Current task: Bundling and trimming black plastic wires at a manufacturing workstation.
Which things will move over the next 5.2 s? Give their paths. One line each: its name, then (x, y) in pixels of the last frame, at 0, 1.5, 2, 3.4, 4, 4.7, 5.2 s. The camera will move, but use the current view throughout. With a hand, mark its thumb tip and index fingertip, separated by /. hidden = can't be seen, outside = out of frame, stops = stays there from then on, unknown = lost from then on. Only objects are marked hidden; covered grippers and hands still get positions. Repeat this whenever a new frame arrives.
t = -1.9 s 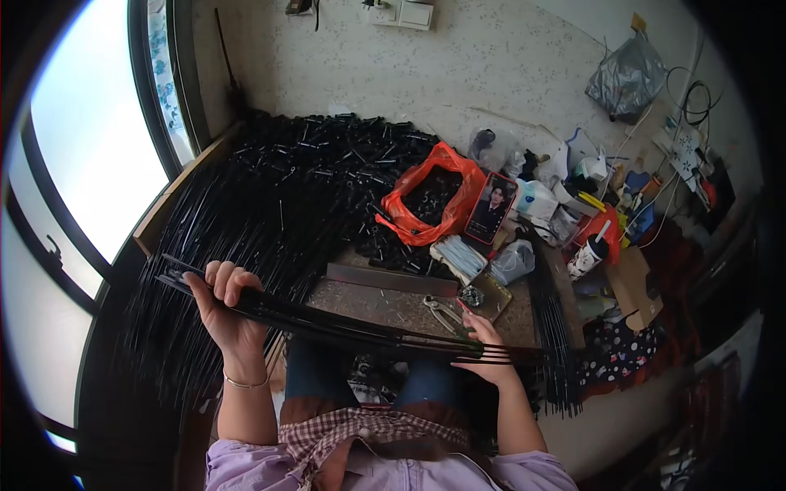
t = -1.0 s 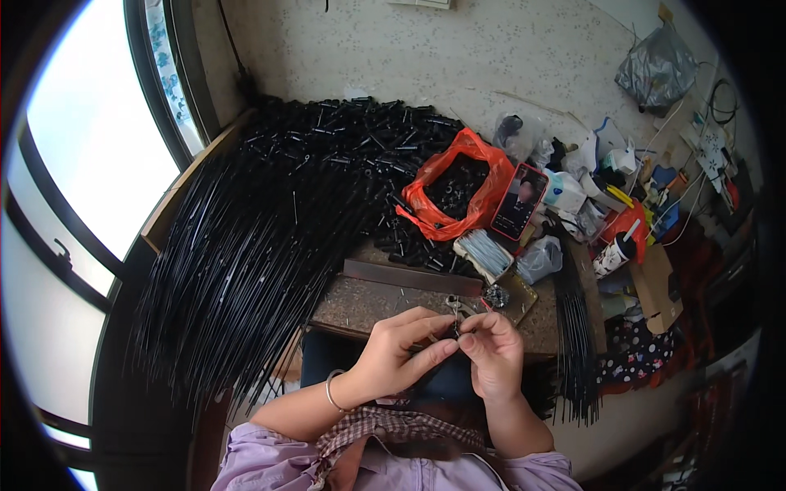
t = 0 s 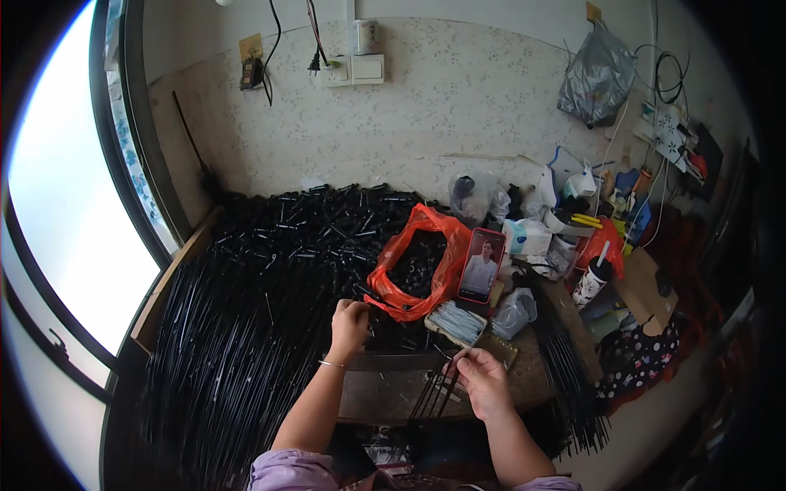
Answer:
bundle of black ribs: (432, 395) (413, 446) (427, 419) (395, 459) (387, 456) (345, 419) (354, 440)
green-handled pincers: (432, 408) (432, 408) (432, 408) (432, 408) (432, 408) (426, 420) (409, 462)
black plastic sleeve: hidden (417, 435) (432, 406) (394, 448) (382, 449) (342, 412) (351, 434)
left hand: (365, 311)/(366, 307) (403, 442)/(408, 437) (420, 420)/(411, 414) (367, 449)/(410, 450) (388, 463)/(394, 443) (327, 390)/(360, 366) (343, 412)/(369, 386)
right hand: (459, 362)/(455, 358) (430, 440)/(422, 416) (435, 413)/(432, 394) (388, 464)/(401, 392) (420, 464)/(428, 456) (449, 459)/(458, 450) (465, 463)/(453, 486)

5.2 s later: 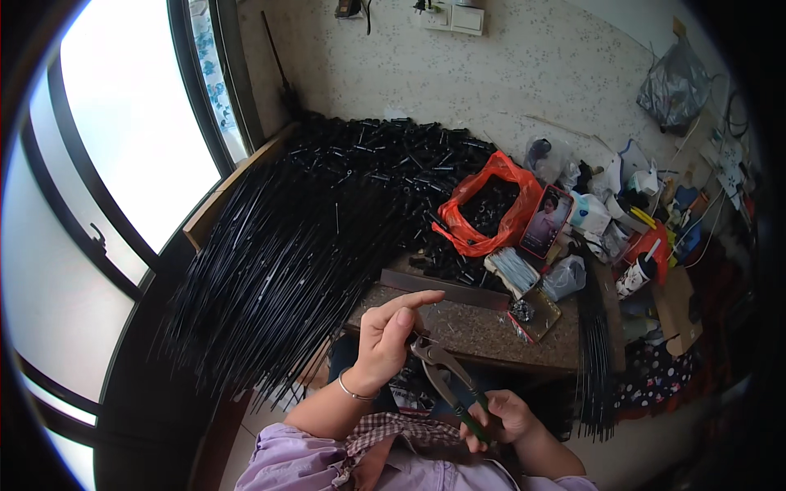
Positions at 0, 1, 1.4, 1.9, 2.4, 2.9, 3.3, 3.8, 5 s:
bundle of black ribs: (410, 342) (422, 333) (420, 335) (434, 340) (429, 333) (428, 334) (417, 350) (469, 357) (447, 357)
green-handled pincers: (452, 382) (463, 388) (453, 377) (457, 381) (516, 289) (515, 286) (513, 295) (543, 307) (537, 364)
black plastic sleeve: (409, 335) (423, 322) (419, 323) (433, 329) (428, 329) (427, 331) (416, 346) (471, 351) (447, 351)
left hand: (409, 308)/(436, 290) (453, 373)/(451, 302) (464, 359)/(456, 302) (469, 337)/(464, 312) (469, 344)/(455, 300) (468, 343)/(457, 303) (458, 357)/(452, 321) (503, 368)/(493, 315) (484, 368)/(462, 306)
right hand: (500, 397)/(481, 422) (467, 423)/(458, 414) (461, 407)/(459, 385) (449, 417)/(441, 417) (527, 314)/(532, 307) (522, 312)/(529, 302) (520, 316)/(524, 305) (493, 353)/(505, 339) (460, 364)/(478, 357)

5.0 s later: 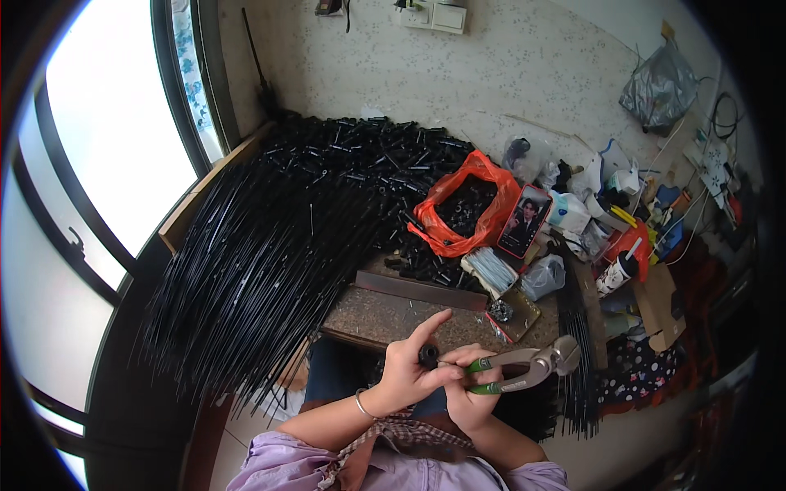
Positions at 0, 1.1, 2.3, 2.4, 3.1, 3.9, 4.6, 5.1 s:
bundle of black ribs: (429, 361) (398, 351) (381, 355) (379, 355) (586, 256) hidden hidden hidden
green-handled pincers: (522, 368) (450, 385) (470, 333) (471, 333) (481, 332) stops
black plastic sleeve: (429, 355) (395, 344) (379, 348) (378, 348) (559, 149) hidden hidden hidden
bundle of black ribs: hidden hidden hidden hidden hidden hidden (226, 215) (264, 158)
left hand: (466, 371)/(443, 308) (438, 349)/(428, 330) (409, 345)/(419, 330) (410, 348)/(415, 332) (395, 323)/(376, 264) (220, 261)/(216, 255) (210, 251)/(208, 248) (266, 198)/(258, 193)
right hand: (442, 368)/(460, 361) (464, 416)/(455, 393) (473, 353)/(490, 347) (473, 351)/(491, 343) (591, 333)/(603, 319) (593, 332)/(604, 323) (462, 345)/(462, 333) (466, 342)/(460, 334)

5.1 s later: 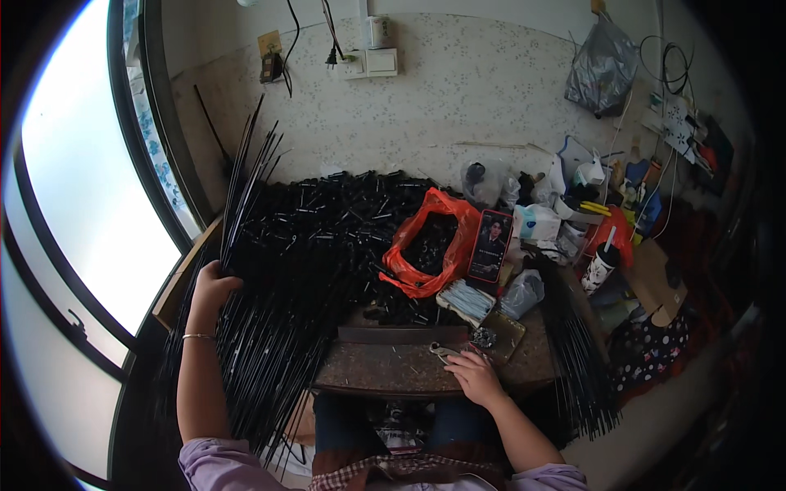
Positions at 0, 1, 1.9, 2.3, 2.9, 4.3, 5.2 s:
bundle of black ribs: (231, 239) (358, 258) (373, 296) (427, 275) (367, 298) (410, 359) (401, 354)
left hand: (239, 276)/(232, 272) (387, 288)/(389, 283) (388, 318)/(391, 330) (331, 309)/(348, 307) (386, 312)/(394, 300) (412, 414)/(429, 404) (417, 400)/(427, 384)
right hand: (456, 375)/(448, 369) (391, 381)/(401, 349) (428, 382)/(422, 388) (449, 349)/(440, 351) (403, 403)/(397, 403) (421, 323)/(408, 330) (407, 389)/(399, 373)

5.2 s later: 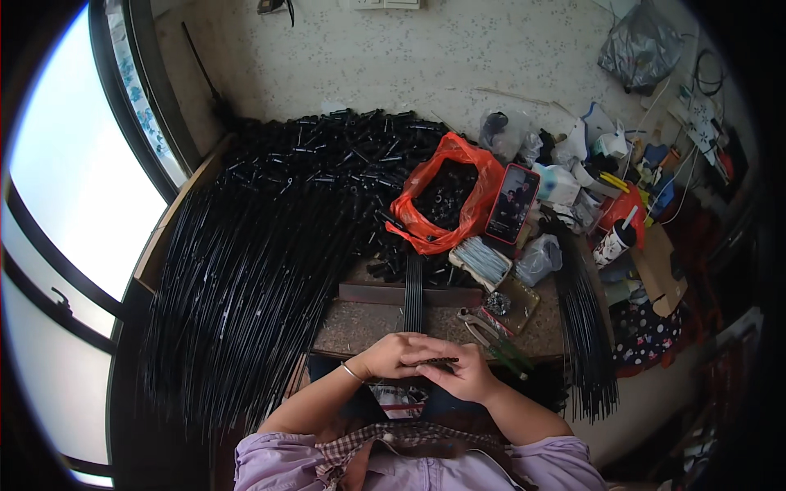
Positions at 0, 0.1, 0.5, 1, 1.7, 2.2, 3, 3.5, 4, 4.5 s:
bundle of black ribs: (414, 322) (413, 321) (413, 307) (421, 297) (413, 316) (411, 319) (407, 328) stops
thin silver wire: hidden hidden hidden hidden (462, 334) (455, 353) hidden hidden hidden hidden
left hand: (426, 370)/(437, 353) (428, 371)/(436, 356) (447, 369)/(457, 357) (449, 353)/(459, 341) (451, 349)/(457, 336) (460, 371)/(462, 350) (399, 384)/(417, 346) (397, 373)/(415, 344) (396, 382)/(416, 344) (395, 383)/(415, 344)
right hand: (423, 366)/(414, 347) (432, 368)/(420, 348) (471, 253)/(466, 255) (486, 264)/(487, 261) (485, 350)/(475, 338) (471, 359)/(456, 347) (480, 258)/(482, 255) (485, 263)/(487, 263) (437, 290)/(433, 287) (434, 289)/(430, 285)

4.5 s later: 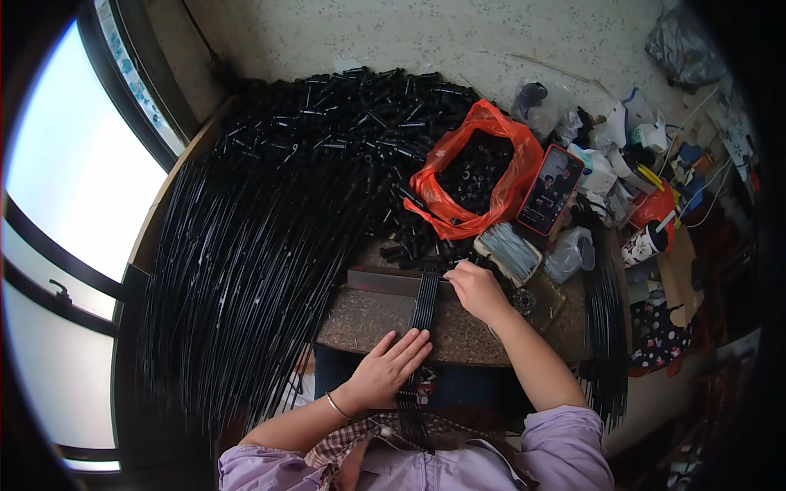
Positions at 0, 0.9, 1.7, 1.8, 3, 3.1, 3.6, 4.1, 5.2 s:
right hand: (454, 280)/(450, 276) (459, 273)/(460, 265) (451, 278)/(449, 274) (446, 278)/(444, 273) (464, 282)/(461, 279) (462, 282)/(459, 280) (453, 280)/(451, 273) (479, 289)/(469, 286) (474, 271)/(464, 272)

